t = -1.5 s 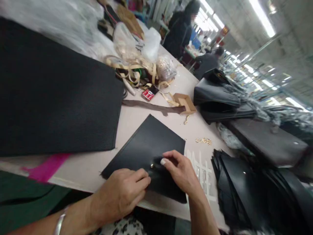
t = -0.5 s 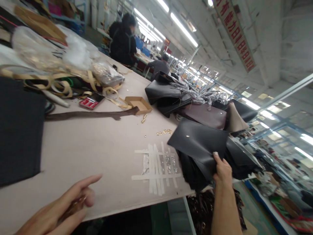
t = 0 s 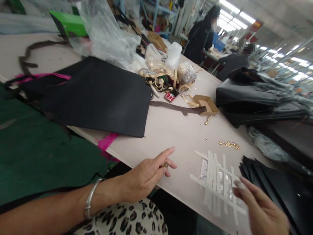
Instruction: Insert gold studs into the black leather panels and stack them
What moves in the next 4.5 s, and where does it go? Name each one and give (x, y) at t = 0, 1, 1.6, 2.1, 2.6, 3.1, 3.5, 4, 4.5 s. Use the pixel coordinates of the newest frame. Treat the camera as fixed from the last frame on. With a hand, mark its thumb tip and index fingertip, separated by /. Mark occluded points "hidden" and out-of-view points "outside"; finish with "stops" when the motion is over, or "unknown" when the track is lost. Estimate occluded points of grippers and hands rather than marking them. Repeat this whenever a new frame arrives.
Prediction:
black leather panel: (108, 98) (108, 98) (110, 132) (115, 139) (127, 140) (186, 145) (180, 153) (177, 152) (177, 152)
gold stud post: hidden hidden (127, 127) (127, 142) hidden hidden hidden hidden hidden
left hand: (165, 170)/(175, 150) (105, 144)/(109, 140) (99, 136)/(98, 157) (102, 135)/(106, 157) (120, 158)/(119, 173) unknown
right hand: (225, 183)/(226, 177) (128, 110)/(130, 109) (126, 126)/(128, 127) (126, 142)/(128, 143) (137, 148)/(140, 147) (185, 141)/(184, 140) (209, 144)/(202, 140) (209, 139)/(204, 139) (208, 144)/(207, 144)

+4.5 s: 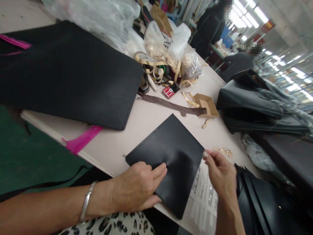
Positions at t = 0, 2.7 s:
black leather panel: (169, 160) outside
left hand: (158, 200)/(167, 172) (159, 184)/(172, 157)

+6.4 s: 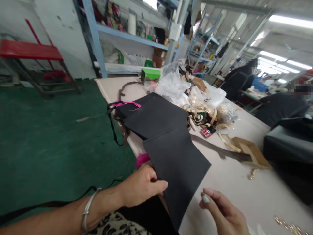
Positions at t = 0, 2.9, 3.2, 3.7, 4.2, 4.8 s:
black leather panel: (176, 170) (206, 192) (206, 193) (205, 193) (203, 193) (205, 189)
left hand: (166, 184)/(159, 196) (193, 214)/(205, 215) (193, 213)/(205, 214) unknown

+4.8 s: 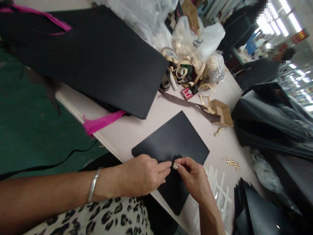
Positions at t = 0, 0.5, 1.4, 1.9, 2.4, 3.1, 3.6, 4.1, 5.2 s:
black leather panel: (174, 153) (174, 152) (163, 152) (262, 202) outside stops
black leather panel: (105, 62) (105, 62) (105, 62) (105, 62) (105, 62) (105, 62) (105, 62) (117, 108) (138, 141)
handful of gold studs: hidden hidden hidden hidden (172, 181) (134, 151) (78, 136) hidden hidden
gold stud cap: (174, 163) (169, 161) (160, 157) (243, 174) (276, 221) stops
right hand: (176, 164)/(174, 165) (173, 162)/(174, 167) (192, 136)/(197, 131) outside (249, 229)/(250, 220) (145, 161)/(140, 154) (135, 91)/(136, 91) (127, 102)/(125, 104) (143, 149)/(144, 147)

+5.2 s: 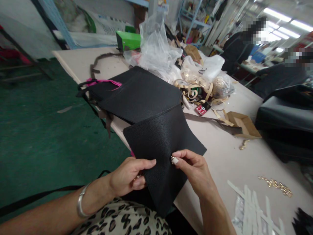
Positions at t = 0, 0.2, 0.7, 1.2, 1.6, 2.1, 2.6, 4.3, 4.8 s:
black leather panel: (165, 153) (166, 156) (188, 136) (199, 170) (193, 170) (197, 173) (200, 169) (187, 162) outside
gold stud cap: hidden hidden hidden hidden hidden hidden (209, 173) (200, 172) outside
gold stud post: (172, 159) (172, 160) hidden hidden hidden hidden (200, 175) hidden hidden
right hand: (172, 159)/(172, 158) (174, 161)/(174, 159) (204, 157)/(206, 155) (225, 172)/(221, 170) (264, 176)/(258, 171) (265, 181)/(261, 179) (211, 175)/(208, 176) (218, 151)/(225, 145) outside

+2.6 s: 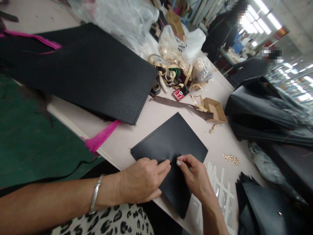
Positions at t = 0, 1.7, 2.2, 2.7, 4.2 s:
black leather panel: (172, 155) (161, 149) (247, 190) (266, 212) (266, 212)
gold stud cap: (178, 159) (171, 159) (270, 194) outside hidden
right hand: (181, 161)/(179, 161) (190, 137)/(197, 131) outside/(300, 211) (222, 212)/(220, 200) (166, 173)/(161, 165)

